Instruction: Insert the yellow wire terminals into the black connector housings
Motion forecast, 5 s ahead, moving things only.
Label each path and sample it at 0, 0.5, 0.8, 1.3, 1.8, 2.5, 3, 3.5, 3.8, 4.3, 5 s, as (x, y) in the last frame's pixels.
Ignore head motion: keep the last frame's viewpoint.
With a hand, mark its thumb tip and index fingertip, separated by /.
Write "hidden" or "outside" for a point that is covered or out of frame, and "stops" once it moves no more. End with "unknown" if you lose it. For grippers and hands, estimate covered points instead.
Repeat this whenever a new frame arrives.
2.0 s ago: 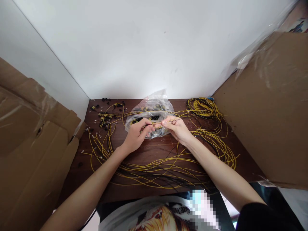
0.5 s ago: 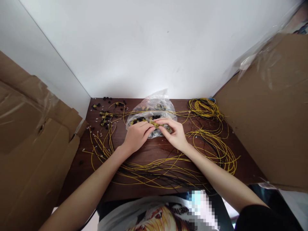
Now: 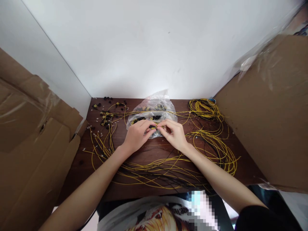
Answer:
yellow and black wire assembly with black connector: (156, 127) (156, 128) (156, 127) (155, 127) (155, 128) (156, 128) (156, 129) (155, 129) (155, 130) (156, 112) (159, 111)
left hand: (155, 130)/(155, 127) (154, 129)/(154, 128) (154, 129)/(154, 127) (154, 129)/(154, 127) (154, 130)/(153, 129) (154, 131)/(154, 129) (155, 131)/(155, 131) (154, 131)/(154, 131) (154, 132)/(157, 126) (142, 118)/(142, 118) (140, 116)/(142, 115)
right hand: (159, 128)/(157, 128) (161, 128)/(160, 130) (164, 127)/(163, 129) (168, 124)/(168, 126) (167, 123)/(164, 124) (163, 126)/(162, 128) (160, 129)/(160, 131) (161, 129)/(159, 129) (160, 130)/(159, 132) (176, 115)/(175, 118) (197, 107)/(194, 112)

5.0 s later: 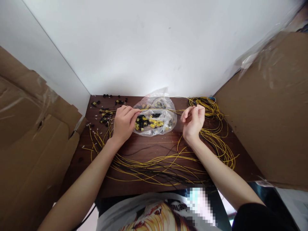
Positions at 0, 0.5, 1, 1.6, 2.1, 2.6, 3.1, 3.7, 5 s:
yellow and black wire assembly with black connector: (159, 109) (152, 119) (153, 126) stops
left hand: (139, 113)/(141, 113) (144, 117)/(147, 116) (154, 127)/(155, 126) (153, 125)/(153, 126) (154, 126)/(154, 125) (154, 127)/(155, 125) (155, 127)/(154, 126) (153, 126)/(153, 125) (155, 128)/(157, 126)
right hand: (197, 105)/(194, 110) (161, 127)/(160, 128) (158, 129)/(156, 130) (161, 126)/(161, 126) (162, 124)/(161, 126) (159, 127)/(157, 128) (161, 126)/(159, 126) (161, 125)/(162, 127) (160, 127)/(160, 128)

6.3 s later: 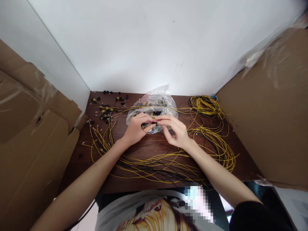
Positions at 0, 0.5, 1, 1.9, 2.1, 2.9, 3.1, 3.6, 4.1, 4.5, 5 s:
left hand: (155, 125)/(156, 124) (155, 124)/(157, 122) (156, 124)/(156, 117) (151, 120)/(153, 119) (149, 120)/(152, 120) (152, 121)/(152, 124) (152, 122)/(154, 121) (155, 126)/(155, 124) stops
right hand: (165, 128)/(157, 125) (160, 126)/(155, 120) (161, 123)/(159, 124) (164, 120)/(163, 121) (164, 121)/(163, 122) (162, 123)/(160, 122) (162, 124)/(160, 123) (160, 126)/(159, 127) (163, 122)/(162, 123) (161, 124)/(160, 125) (164, 123)/(162, 124)

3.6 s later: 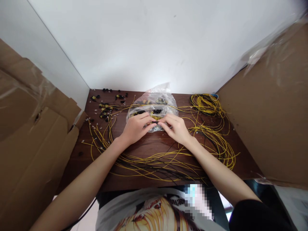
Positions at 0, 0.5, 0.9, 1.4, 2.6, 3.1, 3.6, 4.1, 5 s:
right hand: (160, 124)/(159, 125) (164, 120)/(163, 121) (161, 122)/(160, 124) (164, 121)/(162, 122) (161, 124)/(159, 125) (165, 119)/(163, 119) (161, 123)/(160, 124) (164, 120)/(161, 120) (163, 121)/(160, 119)

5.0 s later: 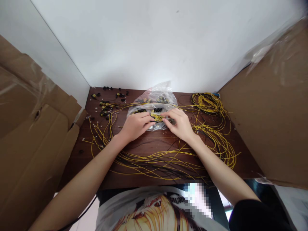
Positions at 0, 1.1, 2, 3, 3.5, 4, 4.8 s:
left hand: (154, 123)/(153, 123) (155, 124)/(154, 124) (154, 124)/(152, 123) (154, 124)/(154, 123) (152, 115)/(156, 113) (151, 116)/(152, 121) (152, 120)/(152, 122)
right hand: (164, 119)/(161, 118) (160, 123)/(159, 124) (165, 119)/(164, 121) (162, 123)/(160, 123) (163, 120)/(162, 122) stops

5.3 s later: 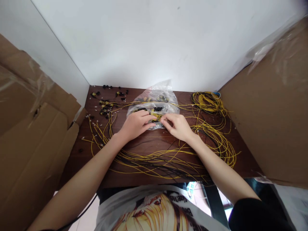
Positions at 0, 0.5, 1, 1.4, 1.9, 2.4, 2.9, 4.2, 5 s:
right hand: (163, 121)/(161, 123) (166, 121)/(165, 124) (162, 122)/(162, 124) (166, 118)/(166, 121) (164, 118)/(164, 121) (164, 119)/(163, 119) (166, 117)/(166, 119) (164, 120)/(162, 122) (166, 118)/(164, 117)

